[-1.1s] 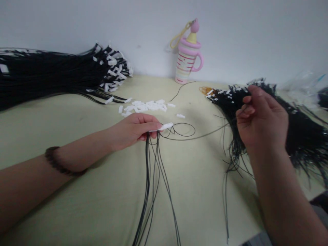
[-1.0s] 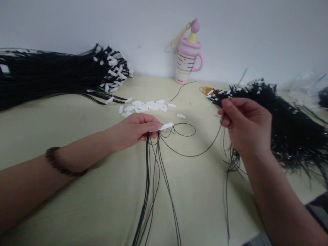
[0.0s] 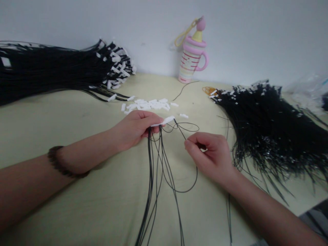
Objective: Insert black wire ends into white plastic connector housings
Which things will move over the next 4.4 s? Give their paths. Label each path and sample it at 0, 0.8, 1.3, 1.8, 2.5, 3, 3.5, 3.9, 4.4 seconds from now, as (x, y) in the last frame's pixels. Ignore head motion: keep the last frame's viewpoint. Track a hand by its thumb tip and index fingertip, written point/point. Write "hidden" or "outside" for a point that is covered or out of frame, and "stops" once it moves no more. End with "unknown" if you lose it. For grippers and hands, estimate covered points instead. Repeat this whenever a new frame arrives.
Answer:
black wire harness with white connectors: (161, 127) (161, 127) (161, 128) (165, 137) (165, 139) (157, 124) (151, 199) (165, 150) (163, 140)
left hand: (164, 121)/(162, 129) (164, 122)/(161, 130) (165, 122)/(161, 130) (170, 130)/(165, 138) (171, 132)/(167, 141) (163, 116)/(159, 126) (165, 193)/(160, 198) (172, 143)/(168, 150) (170, 134)/(165, 141)
right hand: (189, 144)/(194, 156) (186, 143)/(188, 153) (186, 143)/(189, 154) (185, 142)/(184, 148) (184, 140)/(181, 147) (175, 145)/(181, 145) (175, 147)/(175, 138) (188, 133)/(186, 124) (171, 156)/(165, 153)

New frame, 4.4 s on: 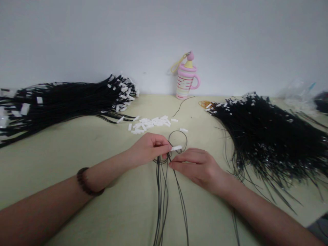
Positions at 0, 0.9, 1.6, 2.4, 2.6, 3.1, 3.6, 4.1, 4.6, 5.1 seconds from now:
black wire harness with white connectors: (167, 156) (167, 155) (166, 144) (166, 145) (166, 146) (167, 145) (169, 157) (167, 150) (165, 181) (168, 184)
left hand: (173, 149)/(169, 155) (173, 148)/(170, 155) (168, 138)/(165, 146) (169, 139)/(165, 148) (169, 139)/(166, 148) (169, 140)/(167, 148) (175, 151)/(171, 157) (171, 142)/(168, 150) (172, 175)/(169, 181) (175, 177)/(174, 183)
right hand: (176, 170)/(170, 167) (185, 159)/(180, 156) (208, 134)/(207, 139) (186, 152)/(189, 159) (187, 152)/(188, 159) (187, 151)/(187, 159) (184, 155)/(185, 159) (183, 152)/(180, 152) (187, 148)/(182, 143) (193, 163)/(181, 140)

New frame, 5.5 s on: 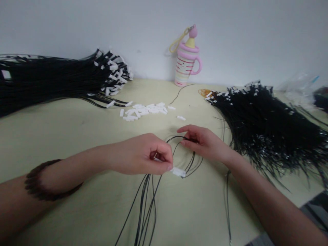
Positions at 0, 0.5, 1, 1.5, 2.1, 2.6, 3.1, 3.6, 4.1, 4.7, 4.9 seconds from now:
black wire harness with white connectors: (162, 174) (163, 157) (161, 139) (160, 134) (158, 130) (159, 131) (159, 131) (159, 132) (160, 133) (161, 141) (161, 141)
left hand: (171, 168)/(168, 174) (169, 150)/(166, 157) (167, 131)/(164, 139) (165, 127)/(161, 135) (162, 125)/(159, 132) (162, 125)/(159, 133) (162, 125)/(160, 133) (163, 126)/(160, 134) (164, 127)/(162, 134) (167, 134)/(163, 143) (166, 134)/(162, 143)
right hand: (183, 143)/(177, 134) (181, 136)/(183, 118) (163, 157)/(167, 161) (180, 155)/(171, 141) (232, 101)/(227, 103) (179, 142)/(183, 152) (179, 140)/(179, 149) (179, 139)/(179, 145) (179, 137)/(176, 144) (179, 142)/(176, 146) (178, 141)/(177, 147)

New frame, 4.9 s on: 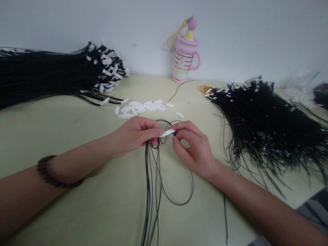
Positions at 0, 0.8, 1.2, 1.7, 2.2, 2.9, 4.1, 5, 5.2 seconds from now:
black wire harness with white connectors: (159, 140) (154, 158) (160, 140) (157, 132) (157, 132) (156, 130) (157, 129) (159, 135) (159, 135)
left hand: (164, 133)/(160, 142) (160, 149)/(154, 155) (166, 132)/(161, 142) (161, 125)/(156, 135) (161, 124)/(156, 135) (161, 123)/(156, 131) (161, 123)/(155, 132) (162, 128)/(158, 137) (163, 128)/(158, 137)
right hand: (176, 140)/(175, 146) (185, 129)/(180, 125) (178, 139)/(174, 132) (260, 90)/(254, 88) (182, 134)/(177, 126) (184, 147)/(188, 158) (180, 146)/(182, 154) (178, 138)/(179, 149) (177, 140)/(180, 150)

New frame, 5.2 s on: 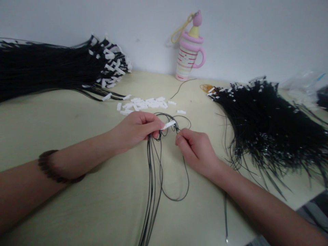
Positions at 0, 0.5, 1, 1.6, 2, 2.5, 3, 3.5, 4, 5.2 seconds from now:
black wire harness with white connectors: (160, 133) (162, 138) (162, 139) (162, 140) (164, 139) (164, 137) (142, 109) (160, 151) (162, 155) (164, 129)
left hand: (164, 126)/(160, 134) (169, 131)/(162, 140) (169, 132)/(164, 140) (169, 133)/(164, 140) (170, 132)/(164, 141) (170, 129)/(165, 139) (150, 97)/(145, 104) (166, 147)/(161, 150) (166, 151)/(166, 155) (167, 122)/(166, 131)
right hand: (178, 138)/(182, 148) (179, 140)/(180, 148) (179, 141)/(178, 147) (177, 141)/(177, 148) (179, 140)/(178, 147) (177, 139)/(178, 146) (176, 138)/(173, 139) (203, 113)/(193, 113) (176, 148)/(163, 151) (168, 141)/(160, 151)

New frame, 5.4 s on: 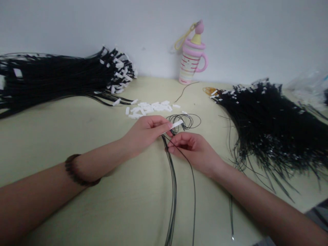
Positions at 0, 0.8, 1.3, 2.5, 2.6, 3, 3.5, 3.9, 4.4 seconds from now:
black wire harness with white connectors: (171, 131) (170, 132) (169, 132) (167, 128) (167, 129) (167, 128) stops
left hand: (173, 126)/(173, 132) (174, 126)/(172, 133) (172, 126)/(171, 135) (170, 121)/(169, 132) (169, 122)/(169, 132) (170, 121)/(169, 132) (171, 121)/(169, 132) (169, 120)/(168, 129) (169, 119)/(168, 128)
right hand: (168, 152)/(170, 148) (197, 148)/(192, 140) (272, 87)/(260, 84) (188, 147)/(189, 154) (188, 147)/(189, 154) (187, 148)/(188, 154) (187, 148)/(187, 155) (187, 142)/(187, 151) (185, 139)/(188, 149)

